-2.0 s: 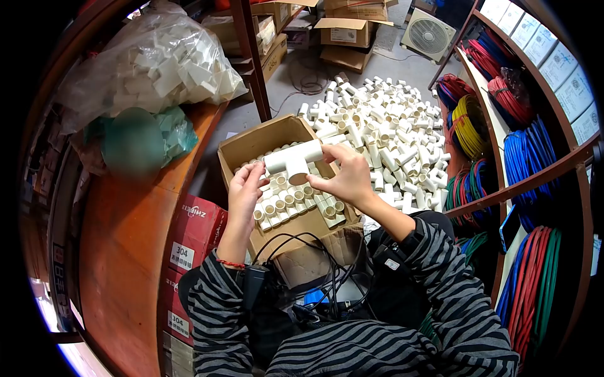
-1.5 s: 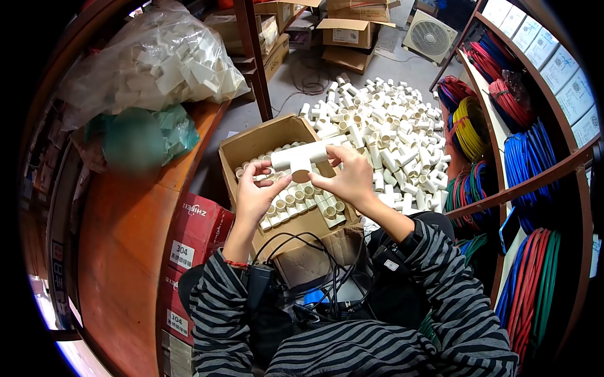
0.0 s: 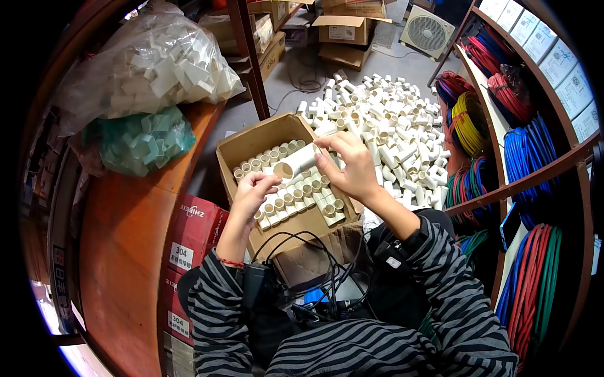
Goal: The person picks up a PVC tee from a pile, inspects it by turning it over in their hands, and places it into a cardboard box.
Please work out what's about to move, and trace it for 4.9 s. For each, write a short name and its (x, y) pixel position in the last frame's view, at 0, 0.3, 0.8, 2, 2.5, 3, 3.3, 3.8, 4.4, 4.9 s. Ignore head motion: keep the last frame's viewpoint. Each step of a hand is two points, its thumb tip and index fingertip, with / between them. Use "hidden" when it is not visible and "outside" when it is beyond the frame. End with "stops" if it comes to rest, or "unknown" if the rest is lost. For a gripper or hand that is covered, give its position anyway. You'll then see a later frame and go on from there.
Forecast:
white PVC tee fitting: (298, 162) (302, 177) (297, 192) (311, 209) (307, 205) (302, 183) (297, 174) (297, 166) (296, 163) (299, 172)
left hand: (276, 175)/(273, 176) (282, 184)/(275, 183) (282, 180)/(275, 191) (273, 221)/(294, 172) (276, 205)/(292, 180) (254, 189)/(284, 177) (248, 177)/(283, 172) (251, 172)/(288, 181) (251, 166)/(292, 190) (258, 181)/(282, 175)
right hand: (323, 155)/(322, 144) (331, 168)/(311, 148) (321, 189)/(297, 180) (353, 214)/(316, 172) (348, 202)/(313, 175) (337, 165)/(313, 173) (331, 162)/(309, 173) (340, 146)/(308, 186) (337, 144)/(307, 190) (331, 152)/(306, 173)

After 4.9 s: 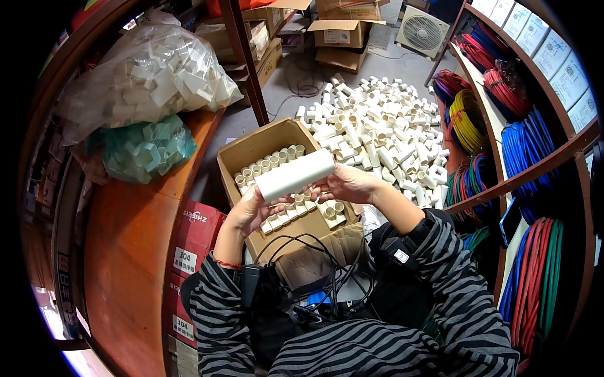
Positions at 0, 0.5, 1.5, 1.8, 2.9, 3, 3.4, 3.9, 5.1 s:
white PVC tee fitting: (295, 175) (297, 188) (304, 210) (305, 213) (304, 211) stops
left hand: (256, 185)/(280, 179) (255, 189)/(278, 180) (281, 218)/(292, 191) (281, 220)/(293, 191) (283, 216)/(294, 189) (282, 216)/(293, 191) (283, 216)/(293, 191) (283, 214)/(292, 189) (282, 210)/(291, 186)
right hand: (326, 155)/(303, 176) (328, 170)/(306, 175) (336, 201)/(306, 180) (339, 207)/(307, 183) (339, 205)/(307, 182) (337, 205)/(307, 181) (337, 203)/(308, 181) stops

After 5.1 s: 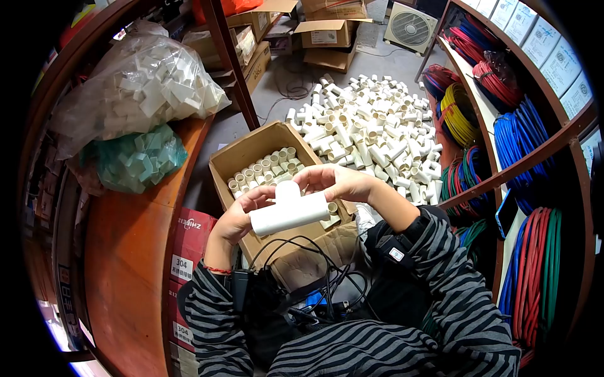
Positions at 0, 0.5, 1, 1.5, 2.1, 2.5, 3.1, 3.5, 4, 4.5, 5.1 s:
white PVC tee fitting: (290, 211) (289, 212) (289, 213) (289, 212) (288, 212) (288, 212) (289, 212) (287, 206) (288, 205) (284, 204) (290, 191)
left hand: (270, 213)/(278, 190) (270, 215)/(278, 191) (269, 215)/(276, 185) (268, 215)/(276, 186) (269, 214)/(276, 189) (268, 215)/(277, 192) (270, 213)/(276, 191) (270, 211)/(274, 189) (269, 207)/(274, 189) (265, 200)/(274, 187) (270, 205)/(276, 186)
right hand: (325, 202)/(295, 184) (325, 203)/(295, 186) (324, 204)/(293, 186) (320, 205)/(291, 183) (320, 203)/(291, 182) (320, 202)/(291, 182) (324, 204)/(295, 188) (318, 191)/(297, 182) (317, 192)/(297, 182) (320, 196)/(297, 186) (320, 168)/(299, 173)

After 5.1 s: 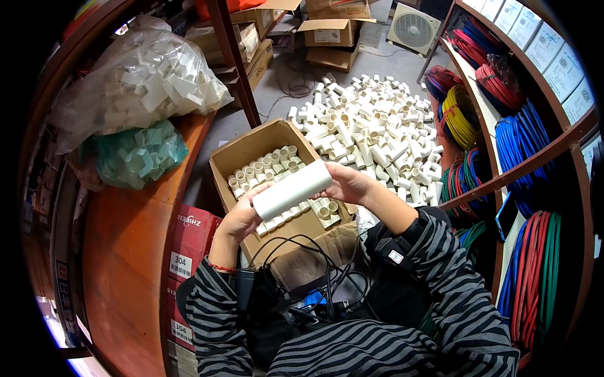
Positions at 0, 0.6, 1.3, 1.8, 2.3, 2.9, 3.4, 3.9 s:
white PVC tee fitting: (293, 189) (294, 185) (292, 170) (282, 168) (282, 168) (286, 168) (284, 169) (279, 168)
left hand: (273, 203)/(278, 184) (257, 196)/(275, 184) (256, 187)/(276, 180) (248, 182)/(272, 175) (244, 181)/(275, 179) (248, 182)/(275, 179) (247, 182)/(278, 187) (245, 187)/(271, 179)

